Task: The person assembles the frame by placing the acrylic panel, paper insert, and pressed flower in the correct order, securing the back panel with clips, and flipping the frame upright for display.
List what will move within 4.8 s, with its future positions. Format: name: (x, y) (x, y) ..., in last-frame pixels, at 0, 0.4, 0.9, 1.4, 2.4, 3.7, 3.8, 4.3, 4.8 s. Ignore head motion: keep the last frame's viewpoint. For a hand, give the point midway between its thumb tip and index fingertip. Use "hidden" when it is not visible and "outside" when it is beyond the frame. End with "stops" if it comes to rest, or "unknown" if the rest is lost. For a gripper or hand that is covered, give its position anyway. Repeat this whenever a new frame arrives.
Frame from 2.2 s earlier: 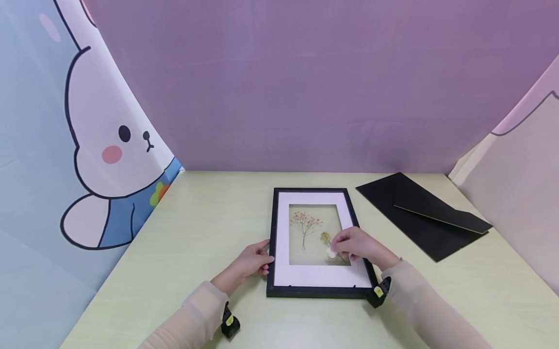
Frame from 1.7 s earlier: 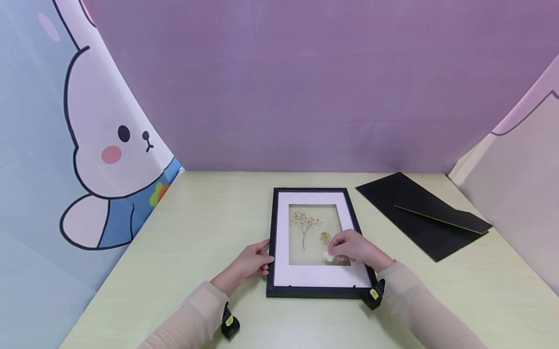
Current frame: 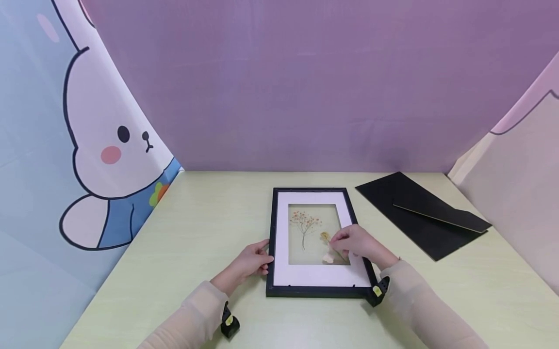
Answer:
right hand: (330, 246) (335, 239) (350, 231) (367, 225) (396, 222) (421, 239) (422, 240) (430, 244) (446, 251)

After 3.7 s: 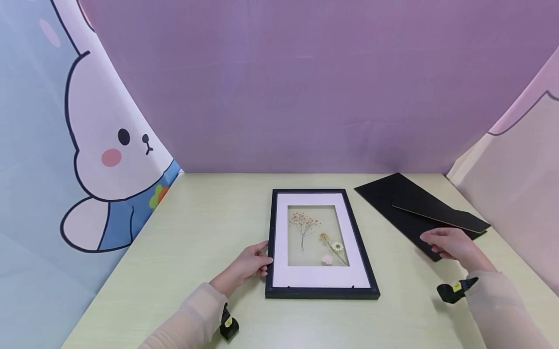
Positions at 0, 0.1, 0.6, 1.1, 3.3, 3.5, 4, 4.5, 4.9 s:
black back panel with stand: (418, 214) (418, 214) (418, 214) (418, 214) (419, 212) (421, 212) (420, 212) (421, 211) (428, 205)
right hand: (419, 240) (421, 241) (429, 244) (444, 251) (449, 241) (454, 241) (455, 241) (457, 238) (461, 239)

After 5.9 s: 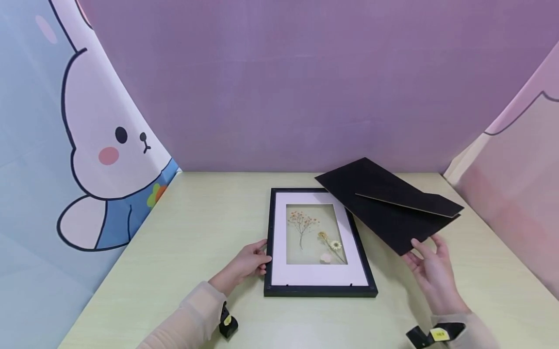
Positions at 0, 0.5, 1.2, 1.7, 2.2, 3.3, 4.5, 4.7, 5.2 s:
black back panel with stand: (384, 204) (356, 208) (335, 215) (325, 219) (320, 223) (315, 237) stops
left hand: (267, 249) (267, 249) (269, 240) (282, 231) (279, 232) (268, 239) (271, 233) stops
right hand: (418, 235) (390, 238) (370, 246) (360, 252) (343, 263) (379, 249) (364, 259) stops

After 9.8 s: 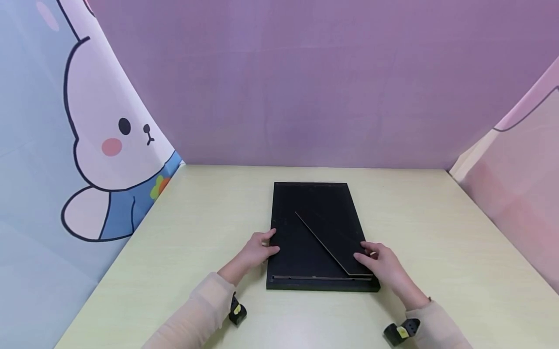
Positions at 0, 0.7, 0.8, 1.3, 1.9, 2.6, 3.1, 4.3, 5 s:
left hand: (275, 239) (276, 246) (276, 247) (275, 253) (276, 258) stops
right hand: (357, 251) (360, 250) (361, 252) (366, 274) (366, 285) (365, 280) (366, 277) stops

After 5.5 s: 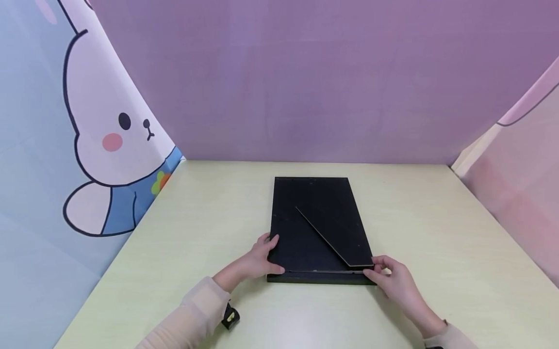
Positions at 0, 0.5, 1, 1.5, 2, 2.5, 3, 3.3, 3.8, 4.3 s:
right hand: (365, 267) (366, 267) (367, 268) (368, 268) (372, 261) (374, 255) (371, 254) (371, 254) (370, 255) (362, 262)

